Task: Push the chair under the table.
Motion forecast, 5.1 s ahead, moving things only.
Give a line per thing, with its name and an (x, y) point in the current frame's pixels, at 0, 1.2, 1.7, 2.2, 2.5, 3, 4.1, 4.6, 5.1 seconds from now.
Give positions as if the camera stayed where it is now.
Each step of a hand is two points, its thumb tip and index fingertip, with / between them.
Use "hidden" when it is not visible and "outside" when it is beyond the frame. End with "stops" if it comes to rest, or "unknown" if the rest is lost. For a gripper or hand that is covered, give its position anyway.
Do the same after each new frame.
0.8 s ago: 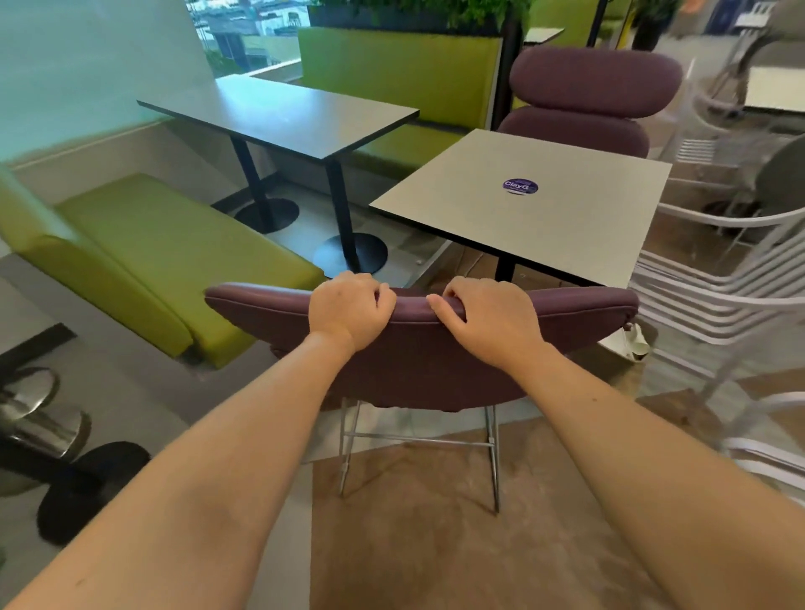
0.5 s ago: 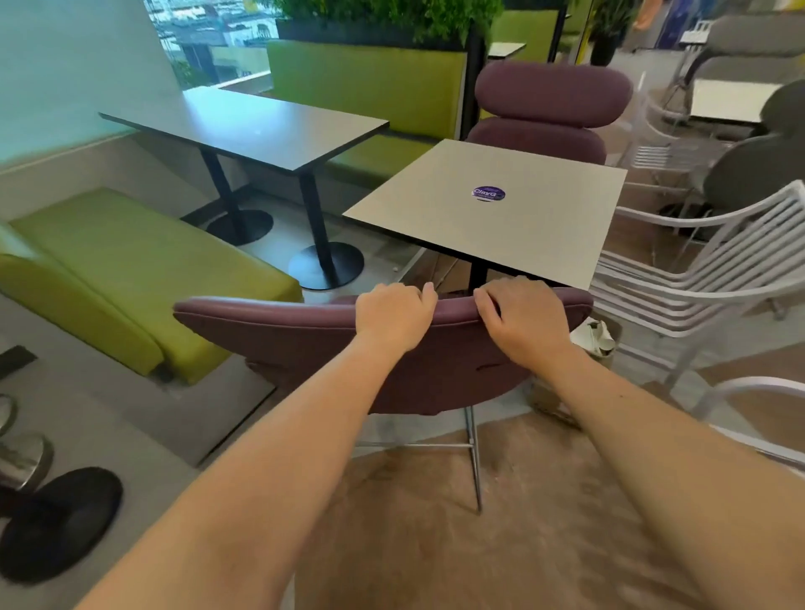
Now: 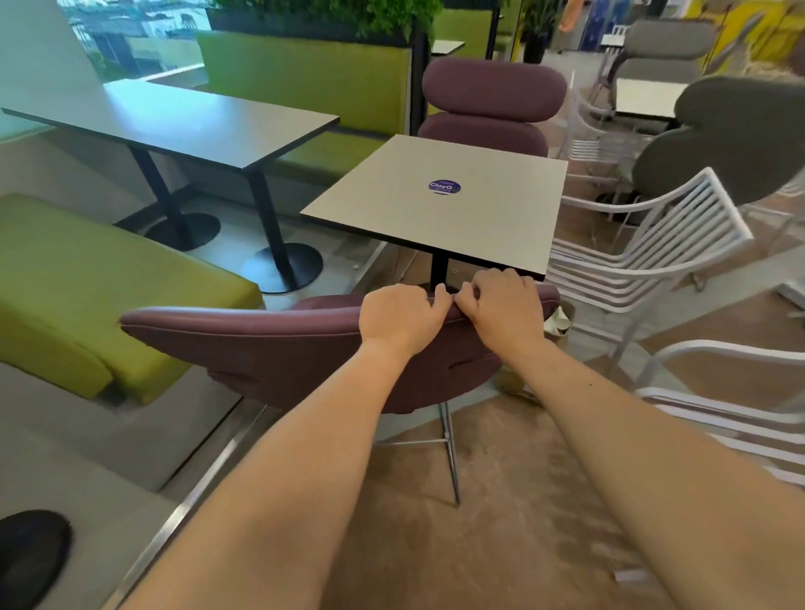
purple padded chair with metal legs: (352, 362) (271, 426) (305, 398) (273, 373) (252, 364) (223, 366) (195, 422) (167, 418) (154, 395)
left hand: (442, 284)/(418, 322) (174, 325)/(108, 309) (153, 322)/(69, 324) (157, 282)/(91, 276) (148, 266)/(89, 263) (220, 294)/(229, 309) (246, 360)/(249, 372) (137, 343)/(158, 324) (138, 334)/(156, 312)
right hand: (466, 285)/(479, 302) (181, 358)/(221, 354) (162, 354)/(201, 342) (148, 303)/(188, 303) (134, 289)/(176, 288) (267, 308)/(285, 340) (304, 377)/(318, 408) (160, 380)/(243, 367) (159, 356)/(233, 357)

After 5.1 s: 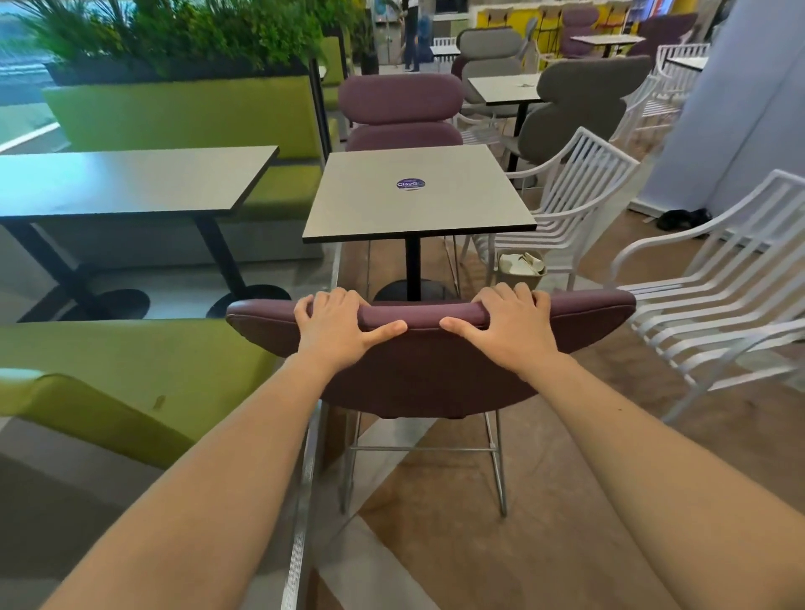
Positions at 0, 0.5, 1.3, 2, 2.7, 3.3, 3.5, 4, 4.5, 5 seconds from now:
purple padded chair with metal legs: (425, 365) (436, 360) (458, 337) (440, 276) (428, 253) (412, 236) (410, 232) (411, 220) (414, 212) (422, 214)
left hand: (398, 317)/(362, 311) (426, 313)/(379, 308) (444, 277)/(419, 289) (428, 226)/(411, 244) (419, 212)/(412, 237) (403, 192)/(395, 216) (404, 185)/(397, 208) (403, 176)/(396, 199) (401, 172)/(396, 193) (402, 171)/(391, 195)
right hand: (448, 317)/(476, 308) (471, 308)/(487, 302) (472, 287)/(481, 280) (469, 219)/(471, 235) (447, 210)/(461, 230) (430, 192)/(442, 211) (427, 188)/(441, 207) (425, 178)/(439, 195) (424, 173)/(436, 190) (430, 176)/(454, 190)

